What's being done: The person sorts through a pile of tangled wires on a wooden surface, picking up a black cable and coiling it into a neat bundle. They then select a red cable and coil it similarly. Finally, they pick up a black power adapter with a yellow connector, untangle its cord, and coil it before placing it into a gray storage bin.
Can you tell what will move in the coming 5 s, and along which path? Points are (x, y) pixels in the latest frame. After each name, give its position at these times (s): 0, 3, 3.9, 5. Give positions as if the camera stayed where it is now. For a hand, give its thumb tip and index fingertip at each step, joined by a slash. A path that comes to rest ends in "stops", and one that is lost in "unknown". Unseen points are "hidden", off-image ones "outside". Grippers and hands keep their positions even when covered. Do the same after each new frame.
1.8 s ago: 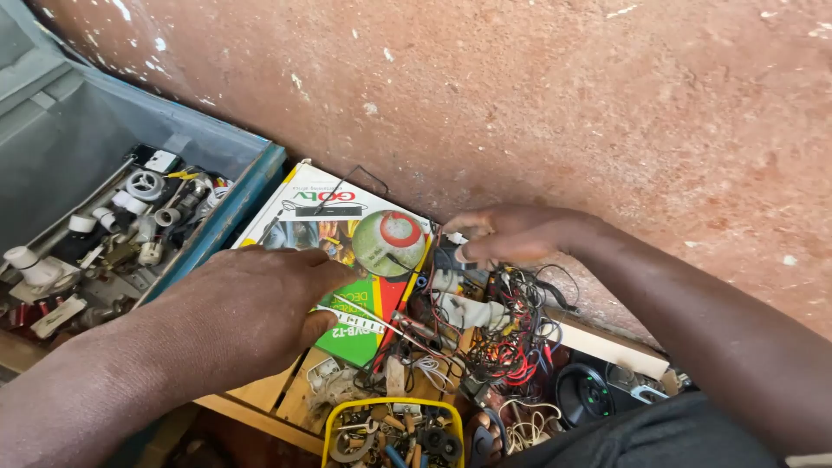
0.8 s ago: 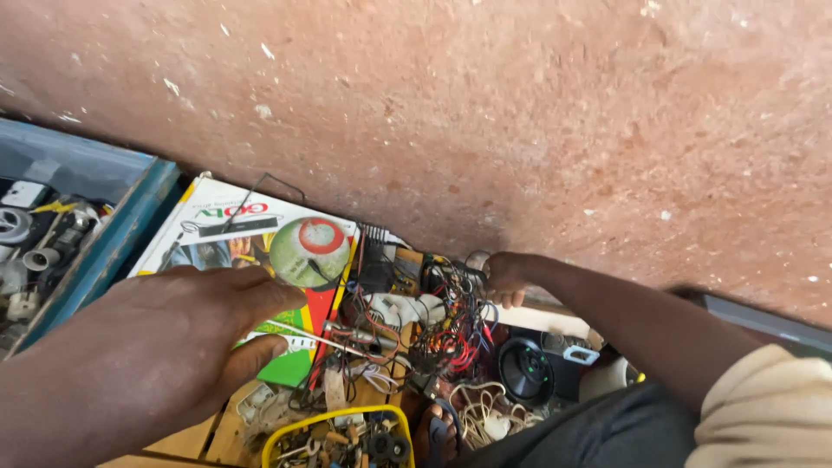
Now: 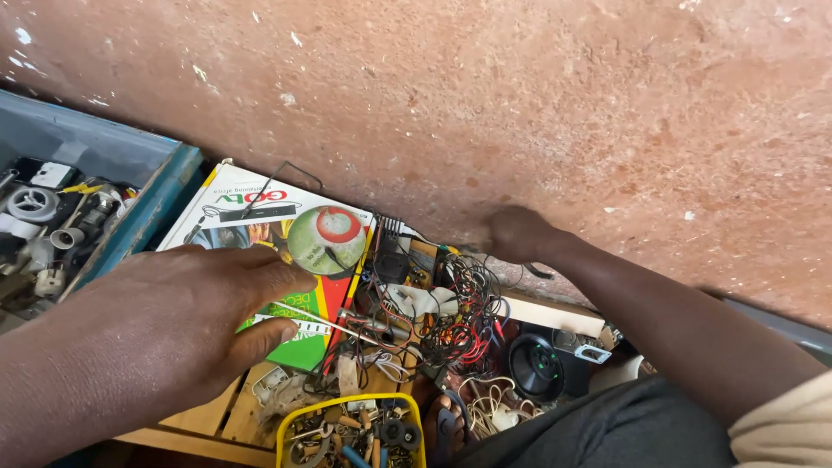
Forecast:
black cable with red and white plugs: hidden hidden (491, 110) (280, 215)
left hand: (289, 333)/(321, 286) (152, 342)/(177, 285) (318, 261)/(320, 204) (213, 137)/(238, 169)
right hand: (480, 248)/(488, 246) (452, 319)/(467, 297) (501, 69)/(477, 15) (287, 174)/(274, 118)

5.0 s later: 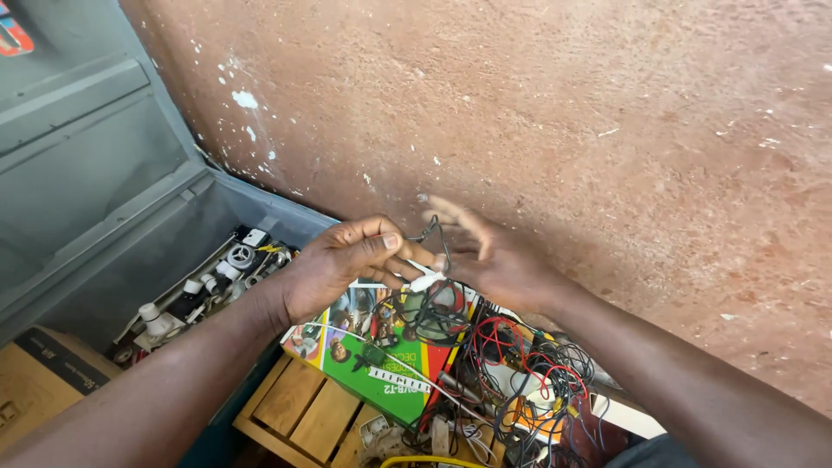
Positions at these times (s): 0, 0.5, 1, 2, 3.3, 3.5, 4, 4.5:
black cable with red and white plugs: (430, 289) (436, 286) (435, 290) (410, 268) (417, 267) (389, 242) (370, 239) (359, 258)
left hand: (404, 235)/(411, 255) (426, 248)/(429, 240) (413, 242)/(416, 275) (383, 227)/(401, 226) (420, 242)/(442, 256) (396, 203)/(422, 211) (375, 233)/(385, 238) (371, 233)/(390, 234)
right hand: (438, 260)/(432, 220) (423, 257)/(428, 251) (458, 222)/(453, 220) (404, 247)/(390, 237) (430, 215)/(425, 220) (413, 265)/(417, 302) (390, 310)/(411, 313) (380, 332)/(385, 318)

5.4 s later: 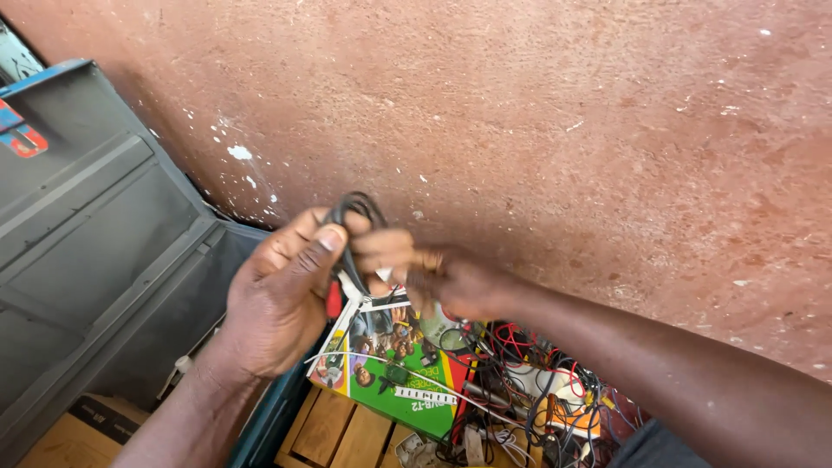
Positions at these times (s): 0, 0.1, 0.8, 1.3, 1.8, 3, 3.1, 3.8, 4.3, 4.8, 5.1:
black cable with red and white plugs: (354, 244) (327, 240) (387, 281) (385, 283) (193, 227) (209, 236) (250, 239) (377, 271) (339, 241) (388, 286) (389, 285)
left hand: (338, 236)/(364, 227) (323, 229)/(340, 214) (373, 281)/(403, 289) (373, 283)/(381, 296) (159, 218)/(170, 224) (196, 218)/(196, 225) (235, 230)/(249, 235) (364, 254)/(380, 268) (336, 231)/(348, 230) (380, 279)/(397, 302) (381, 288)/(397, 296)
right hand: (418, 282)/(364, 270) (398, 309)/(398, 330) (397, 270)/(387, 260) (413, 247)/(395, 237) (488, 283)/(497, 286) (427, 280)/(439, 295) (431, 265)/(437, 266) (412, 222)/(409, 229) (387, 326)/(370, 302) (418, 271)/(409, 232) (413, 301)/(397, 300)

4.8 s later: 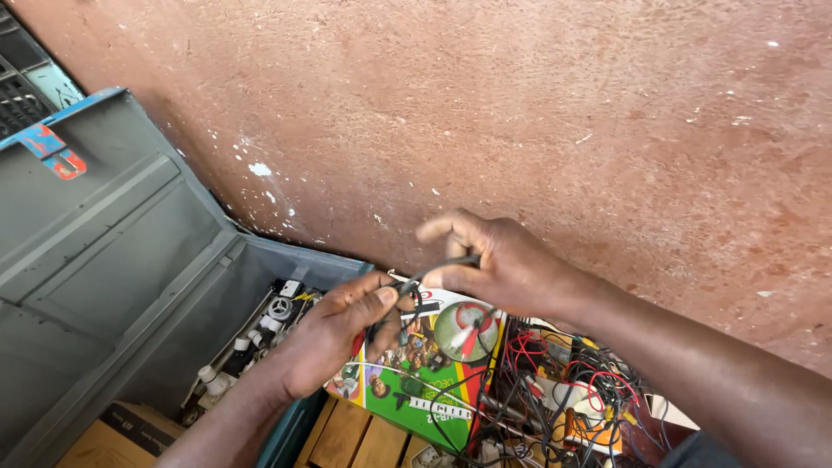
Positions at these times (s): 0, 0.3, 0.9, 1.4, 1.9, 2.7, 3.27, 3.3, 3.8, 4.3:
black cable with red and white plugs: (400, 296) (401, 296) (408, 288) (403, 290) (400, 274) (397, 272) (394, 263) (394, 264) (368, 270) (342, 253)
left hand: (393, 290)/(409, 312) (394, 299)/(409, 307) (402, 270)/(413, 289) (385, 262)/(404, 284) (373, 253)/(392, 272) (367, 253)/(385, 270) (368, 255)/(364, 260) (371, 257)/(365, 260) (353, 253)/(362, 273) (335, 233)/(337, 256)
right hand: (430, 282)/(420, 244) (425, 312)/(410, 310) (438, 286)/(428, 297) (473, 310)/(466, 297) (421, 286)/(406, 271) (408, 305)/(393, 274) (392, 319)/(376, 281) (391, 318)/(376, 279) (408, 292)/(382, 277) (372, 408)/(348, 414)

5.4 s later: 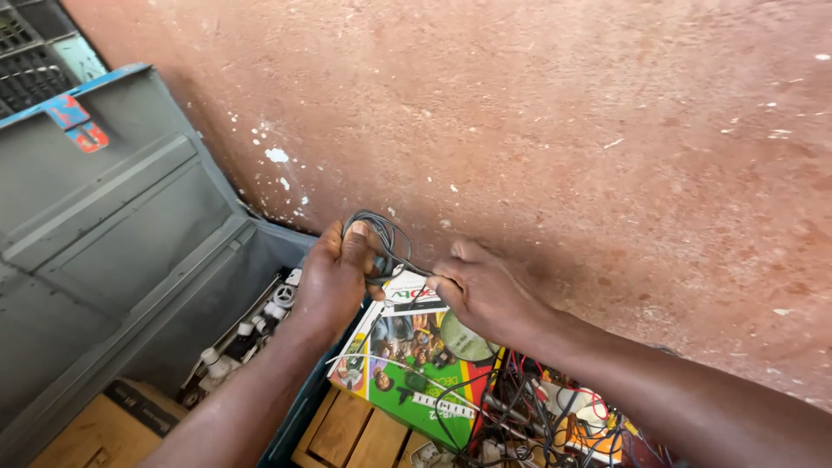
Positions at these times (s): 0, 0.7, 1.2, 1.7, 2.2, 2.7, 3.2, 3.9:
black cable with red and white plugs: (377, 247) (393, 239) (425, 252) (412, 244) (415, 267) (414, 295) (422, 309) (422, 319)
left hand: (356, 229)/(375, 247) (369, 222)/(386, 240) (406, 233)/(419, 254) (410, 224)/(411, 230) (404, 233)/(419, 244) (408, 252)/(433, 239) (416, 265)/(437, 244) (426, 272)/(438, 276)
right hand: (432, 283)/(442, 287) (408, 274)/(403, 232) (439, 258)/(435, 225) (437, 254)/(455, 231) (420, 266)/(409, 245) (419, 270)/(428, 276) (412, 288)/(408, 280) (414, 286)/(405, 286)

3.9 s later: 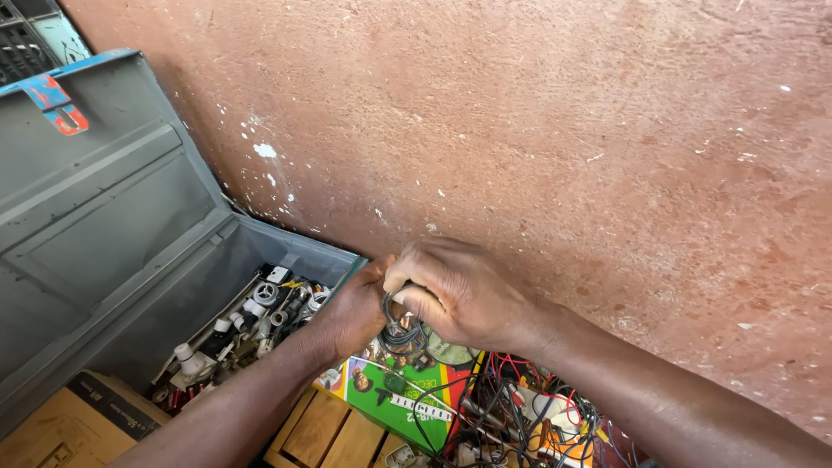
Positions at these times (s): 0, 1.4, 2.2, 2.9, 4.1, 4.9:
black cable with red and white plugs: (404, 321) (427, 300) (420, 301) (407, 286) (401, 257) (407, 275)
left hand: (410, 275)/(421, 279) (418, 292)/(427, 265) (409, 280)/(433, 263) (398, 275)/(408, 257) (387, 246)/(391, 243) (414, 261)/(416, 274)
right hand: (398, 287)/(388, 287) (439, 275)/(429, 261) (449, 253)/(436, 257) (440, 284)/(426, 265) (432, 248)/(413, 248) (429, 271)/(415, 260)

